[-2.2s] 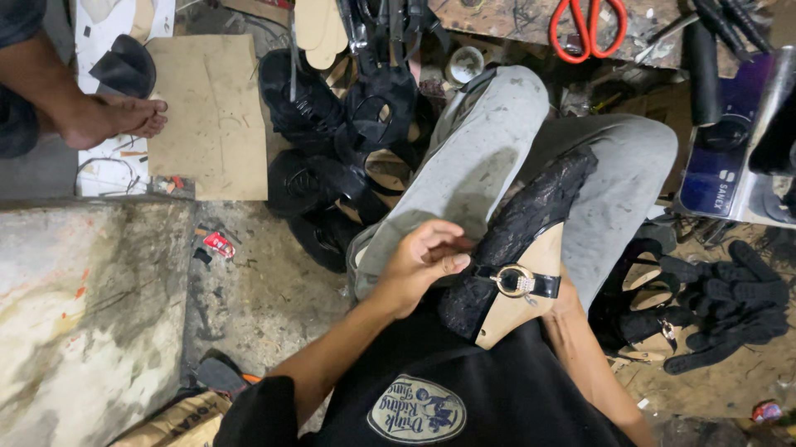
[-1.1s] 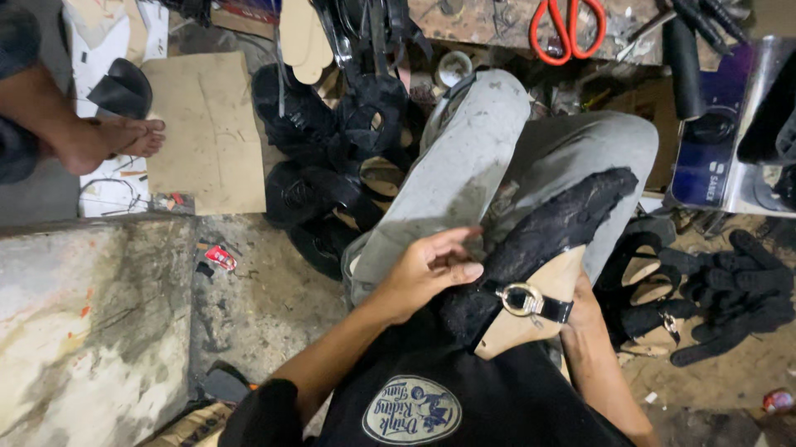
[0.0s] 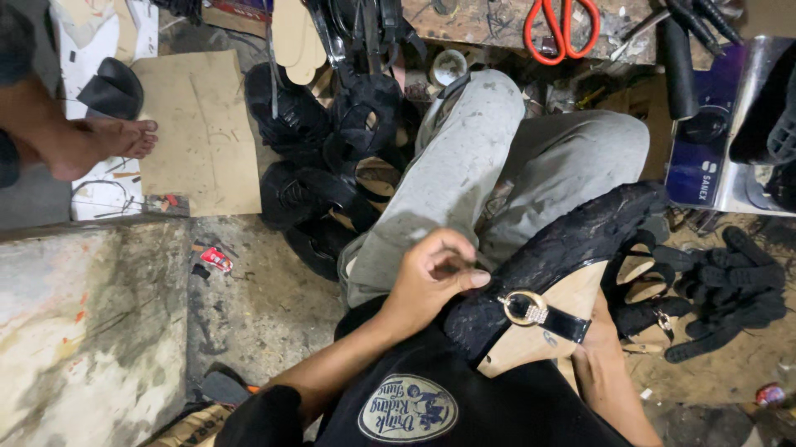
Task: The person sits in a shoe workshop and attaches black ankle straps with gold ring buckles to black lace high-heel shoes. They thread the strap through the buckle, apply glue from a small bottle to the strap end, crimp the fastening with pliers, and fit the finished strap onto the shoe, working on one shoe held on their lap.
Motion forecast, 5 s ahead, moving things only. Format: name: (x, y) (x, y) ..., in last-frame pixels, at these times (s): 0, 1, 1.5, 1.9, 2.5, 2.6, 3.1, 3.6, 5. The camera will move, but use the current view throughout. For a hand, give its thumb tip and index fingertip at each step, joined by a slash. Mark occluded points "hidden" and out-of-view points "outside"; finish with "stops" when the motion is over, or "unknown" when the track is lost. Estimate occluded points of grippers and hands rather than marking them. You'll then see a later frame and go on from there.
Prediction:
black lace shoe with tan insole: (550, 281) (428, 128) (415, 117) (440, 119) (460, 153) (459, 156) (454, 158) (447, 158) (439, 245)
black strap with gold ring buckle: (525, 309) (410, 161) (401, 139) (421, 154) (444, 162) (443, 165) (441, 166) (440, 158) (496, 195)
left hand: (479, 278)/(473, 267) (391, 209)/(408, 170) (366, 157)/(436, 157) (383, 147)/(458, 161) (419, 168)/(451, 171) (418, 170)/(451, 172) (415, 174)/(447, 175) (424, 180)/(449, 181) (456, 235)/(466, 187)
right hand: (564, 312)/(559, 253) (464, 200)/(460, 195) (445, 171)/(446, 176) (448, 174)/(458, 186) (467, 189)/(457, 167) (470, 190)/(461, 174) (463, 198)/(457, 176) (474, 195)/(469, 182) (551, 195)/(537, 196)

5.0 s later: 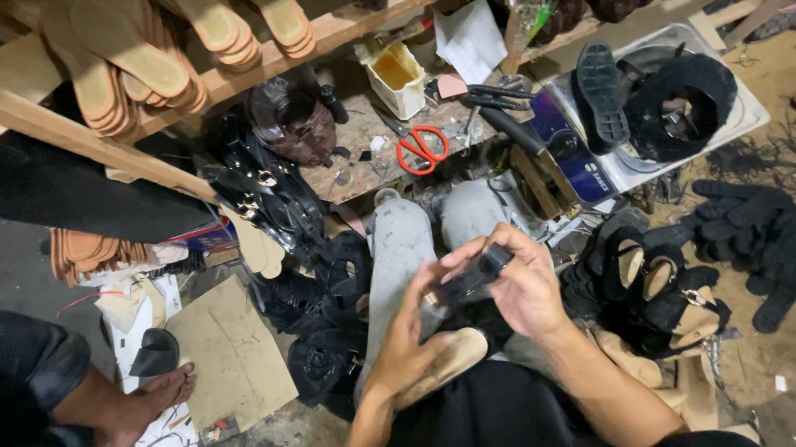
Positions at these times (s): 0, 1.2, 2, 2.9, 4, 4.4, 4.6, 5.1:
black strap with gold ring buckle: (463, 281) (410, 234) (412, 231) (413, 235) (386, 281) (429, 246) (434, 259) (434, 259)
small black glue bottle: (333, 103) (333, 103) (333, 103) (333, 103) (333, 103) (359, 136) (400, 169) (406, 184)
left hand: (455, 336)/(439, 286) (400, 253)/(400, 240) (411, 252)/(413, 243) (412, 253)/(412, 244) (380, 260)/(374, 245) (438, 270)/(433, 242) (401, 221)/(392, 203) (409, 188)/(400, 172)
right hand: (501, 256)/(493, 262) (463, 212)/(457, 236) (427, 244)/(423, 233) (421, 236)/(423, 231) (345, 141)/(337, 97) (342, 137)/(348, 113) (398, 176)/(395, 156) (394, 204)/(400, 173)

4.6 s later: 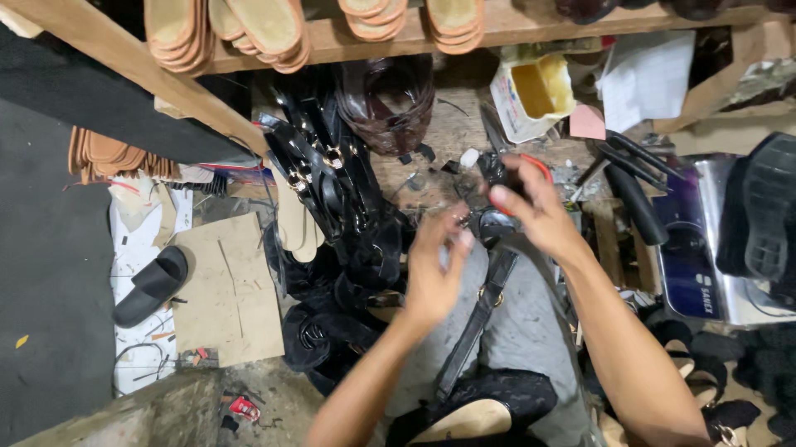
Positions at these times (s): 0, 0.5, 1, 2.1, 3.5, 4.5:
black strap with gold ring buckle: (489, 298) (489, 298) (489, 298) (529, 262) (527, 242) (492, 223)
small black glue bottle: (496, 176) (498, 199) (500, 166) (599, 272) (602, 278) (573, 258)
left hand: (467, 236)/(464, 208) (496, 201)/(493, 178) (509, 148)/(502, 133) (512, 289)/(514, 256) (526, 260)/(516, 244) (487, 232)/(483, 230)
right hand: (488, 181)/(490, 150) (467, 211)/(487, 175) (470, 180)/(481, 134) (542, 262)/(555, 259) (545, 247)/(557, 251) (534, 256)/(560, 225)

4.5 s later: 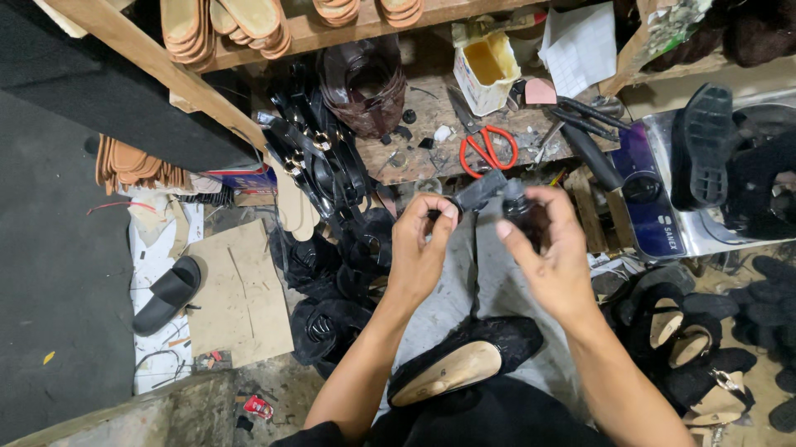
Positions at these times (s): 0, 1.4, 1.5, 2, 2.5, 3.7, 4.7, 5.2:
black strap with gold ring buckle: (460, 202) (458, 200) (458, 200) (453, 192) (451, 192) (464, 197) (449, 191) (446, 184)
small black glue bottle: (525, 216) (498, 232) (497, 230) (486, 214) (487, 213) (529, 203) (515, 211) (483, 212)
left hand: (456, 211)/(453, 210) (453, 210)/(447, 208) (453, 210)/(446, 207) (448, 202)/(442, 198) (448, 205)/(441, 200) (463, 210)/(453, 202) (442, 199)/(438, 195) (444, 199)/(438, 191)
right hand: (497, 226)/(519, 194) (493, 246)/(497, 206) (492, 245)/(495, 206) (484, 229)/(489, 191) (481, 227)/(486, 189) (494, 195)/(497, 192) (505, 225)/(526, 195) (475, 222)/(487, 194)

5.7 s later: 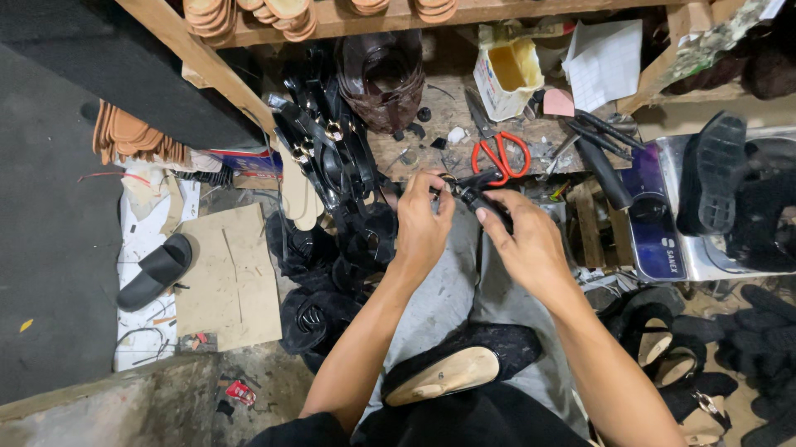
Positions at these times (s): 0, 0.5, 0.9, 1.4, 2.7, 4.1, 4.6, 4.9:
black strap with gold ring buckle: (453, 185) (452, 195) (447, 216) (448, 219) (455, 232) (459, 236) stops
small black glue bottle: (486, 207) (495, 209) (483, 235) (478, 240) (480, 246) (476, 247) (503, 251) (492, 251)
left hand: (445, 191)/(439, 183) (452, 205)/(446, 197) (442, 223)/(438, 218) (451, 226)/(444, 222) (449, 236)/(448, 232) (447, 239)/(446, 231) (458, 237)/(451, 235) (458, 242)/(454, 238)
right hand: (483, 214)/(493, 196) (493, 212)/(499, 191) (478, 237)/(487, 218) (475, 245)/(482, 224) (479, 258)/(478, 232) (481, 261)/(473, 235) (497, 259)/(499, 235) (491, 263)/(493, 238)

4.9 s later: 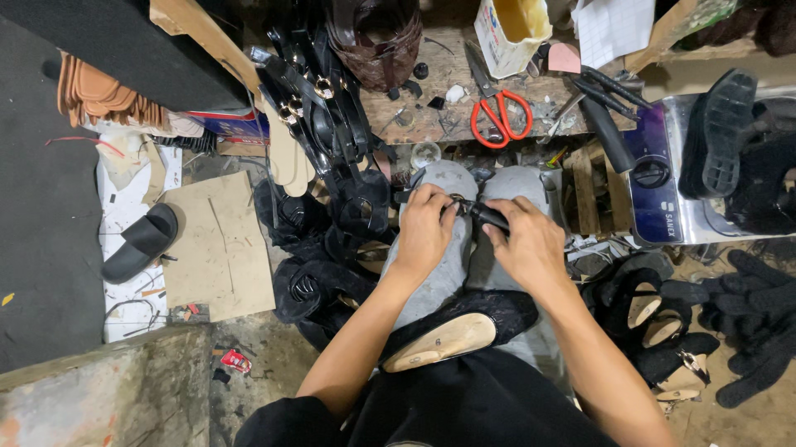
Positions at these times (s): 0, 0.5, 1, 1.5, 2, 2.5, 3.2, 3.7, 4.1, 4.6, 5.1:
black strap with gold ring buckle: (458, 202) (457, 205) (455, 203) (455, 192) (480, 191) (473, 198) (475, 189) (470, 189) (481, 222) (492, 203) (498, 205)
small black glue bottle: (489, 216) (477, 214) (481, 210) (530, 222) (539, 205) (543, 216) (559, 202) (546, 209) (549, 204) (557, 208) (554, 213)
left hand: (454, 207)/(450, 203) (447, 204)/(449, 200) (447, 208)/(447, 201) (457, 202)/(448, 186) (478, 213)/(475, 190) (466, 199)/(467, 200) (461, 193)/(459, 177) (437, 178)/(405, 138) (488, 231)/(491, 201) (488, 223)/(493, 196) (484, 222)/(489, 211)
right hand: (488, 229)/(490, 203) (484, 228)/(480, 203) (484, 221)/(484, 200) (507, 210)/(510, 195) (494, 201)/(507, 197) (489, 217)/(508, 191) (509, 195)/(522, 171) (500, 217)/(502, 203) (518, 223)/(511, 209) (510, 202)/(516, 205) (504, 212)/(511, 220)

